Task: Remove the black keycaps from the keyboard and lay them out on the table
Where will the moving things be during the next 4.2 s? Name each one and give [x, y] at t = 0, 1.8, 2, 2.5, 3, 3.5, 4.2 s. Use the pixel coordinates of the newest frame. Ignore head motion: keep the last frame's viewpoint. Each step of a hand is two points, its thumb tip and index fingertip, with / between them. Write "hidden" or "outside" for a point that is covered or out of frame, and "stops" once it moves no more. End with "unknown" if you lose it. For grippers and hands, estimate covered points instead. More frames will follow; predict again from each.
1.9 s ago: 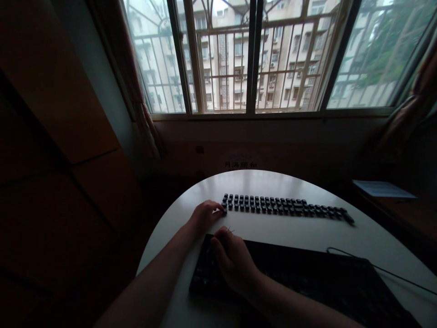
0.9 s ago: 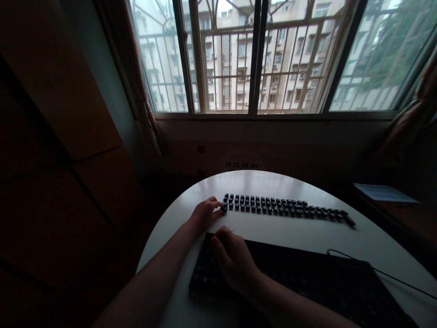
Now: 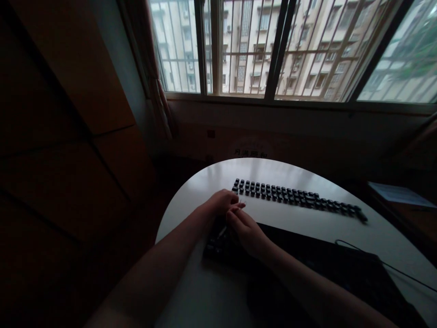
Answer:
wire keycap puller: [229, 224] [250, 212] [257, 206] [257, 207] [264, 203] [269, 197] [269, 199]
small black keycap: hidden [242, 218] [250, 214] [250, 211] [240, 192] [240, 197] [242, 196]
left hand: [244, 206]/[232, 209] [247, 200]/[247, 203] [250, 213]/[252, 209] [246, 216]/[251, 211] [239, 194]/[242, 191] [240, 200]/[243, 199] [238, 197]/[244, 196]
right hand: [229, 209]/[226, 219] [252, 201]/[251, 209] [259, 194]/[258, 202] [254, 202]/[255, 207] [264, 190]/[264, 198] [270, 185]/[269, 194] [270, 185]/[270, 194]

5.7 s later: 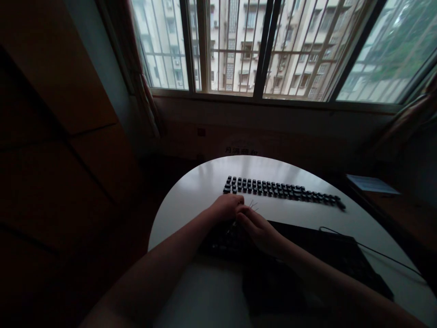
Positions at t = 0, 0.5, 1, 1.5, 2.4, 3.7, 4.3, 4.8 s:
wire keycap puller: [238, 220] [238, 222] [239, 225] [239, 224] [230, 223] [230, 223] [225, 222] [315, 224]
left hand: [243, 208]/[243, 208] [241, 207]/[242, 210] [241, 208]/[242, 210] [241, 208]/[242, 209] [241, 209]/[242, 210] [223, 180]/[226, 181] [219, 180]/[223, 180] [262, 211]/[263, 206]
right hand: [238, 215]/[234, 219] [234, 225]/[234, 229] [236, 228]/[236, 231] [237, 228]/[237, 232] [228, 228]/[229, 230] [230, 220]/[225, 225] [225, 227]/[220, 227] [281, 231]/[278, 221]

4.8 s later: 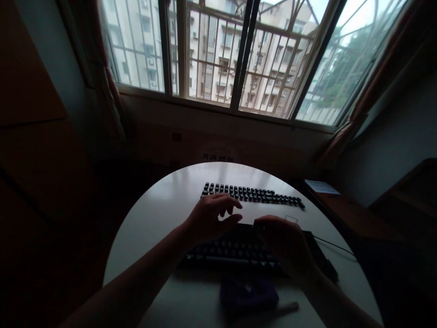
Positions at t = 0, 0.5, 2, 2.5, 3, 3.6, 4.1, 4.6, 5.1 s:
wire keycap puller: [283, 223] [278, 236] [267, 247] [271, 237] [266, 233] [263, 235] [263, 235] [260, 238] [289, 231]
black keycap: [257, 225] [258, 232] hidden [245, 231] [251, 233] [252, 232] [255, 230] [251, 231] [239, 217]
left hand: [239, 215]/[240, 211] [264, 242]/[256, 230] [194, 170]/[200, 179] [257, 243]/[259, 223] [259, 241]/[258, 229] [261, 243]/[258, 227] [259, 235]/[255, 227] [255, 237]/[250, 227] [238, 221]/[236, 217]
right hand: [256, 233]/[254, 224] [266, 241]/[264, 233] [260, 249]/[253, 240] [259, 242]/[253, 234] [257, 237]/[248, 232] [257, 234]/[250, 236] [259, 232]/[249, 237] [257, 235]/[251, 229] [269, 230]/[265, 225]

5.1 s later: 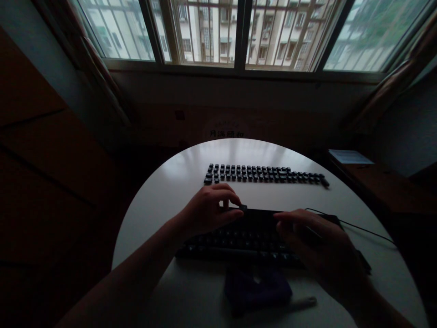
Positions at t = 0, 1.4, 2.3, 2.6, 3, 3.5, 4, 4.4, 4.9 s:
wire keycap puller: [309, 232] [306, 244] [306, 245] [305, 245] [303, 248] [251, 271] [220, 252] [219, 252] [235, 255]
black keycap: [242, 209] [197, 230] [198, 231] [198, 232] [198, 231] [197, 231] [195, 230] hidden hidden
left hand: [241, 214]/[239, 209] [203, 237]/[206, 231] [202, 237]/[206, 231] [201, 238]/[207, 232] [202, 237]/[205, 232] [202, 238]/[205, 233] [200, 239]/[204, 231] [185, 217]/[194, 213] [175, 210]/[183, 209]
right hand: [281, 228]/[275, 222] [279, 239]/[270, 238] [278, 240]/[268, 239] [278, 240]/[268, 239] [277, 242]/[267, 241] [249, 257]/[235, 254] [223, 241]/[205, 236] [228, 240]/[208, 234] unknown

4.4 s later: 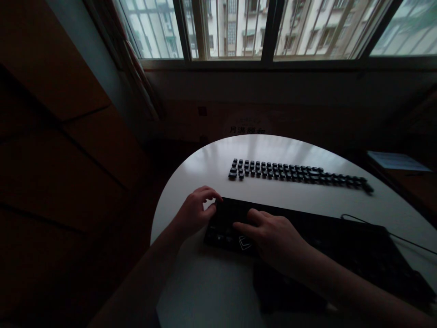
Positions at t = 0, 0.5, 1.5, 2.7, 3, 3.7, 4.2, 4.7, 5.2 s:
wire keycap puller: [247, 242] [264, 248] [306, 262] [290, 250] stops
left hand: [213, 205]/[222, 203] [204, 198]/[211, 197] [234, 226]/[230, 228] [228, 229]/[234, 226] [230, 229]/[231, 228] [230, 229]/[233, 230] [231, 229]/[235, 230] [238, 216]/[236, 212] [244, 219]/[242, 212]

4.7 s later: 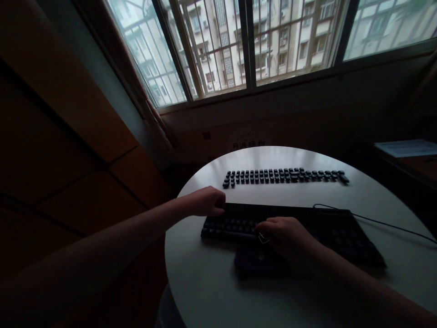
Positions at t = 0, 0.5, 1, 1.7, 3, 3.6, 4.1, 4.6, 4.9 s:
left hand: [221, 212]/[221, 210] [224, 214]/[226, 211] [220, 219]/[221, 218] [221, 220]/[223, 222] [209, 212]/[210, 213] [218, 224]/[224, 220] [218, 223]/[223, 224] [219, 223]/[220, 222] [219, 211]/[223, 210]

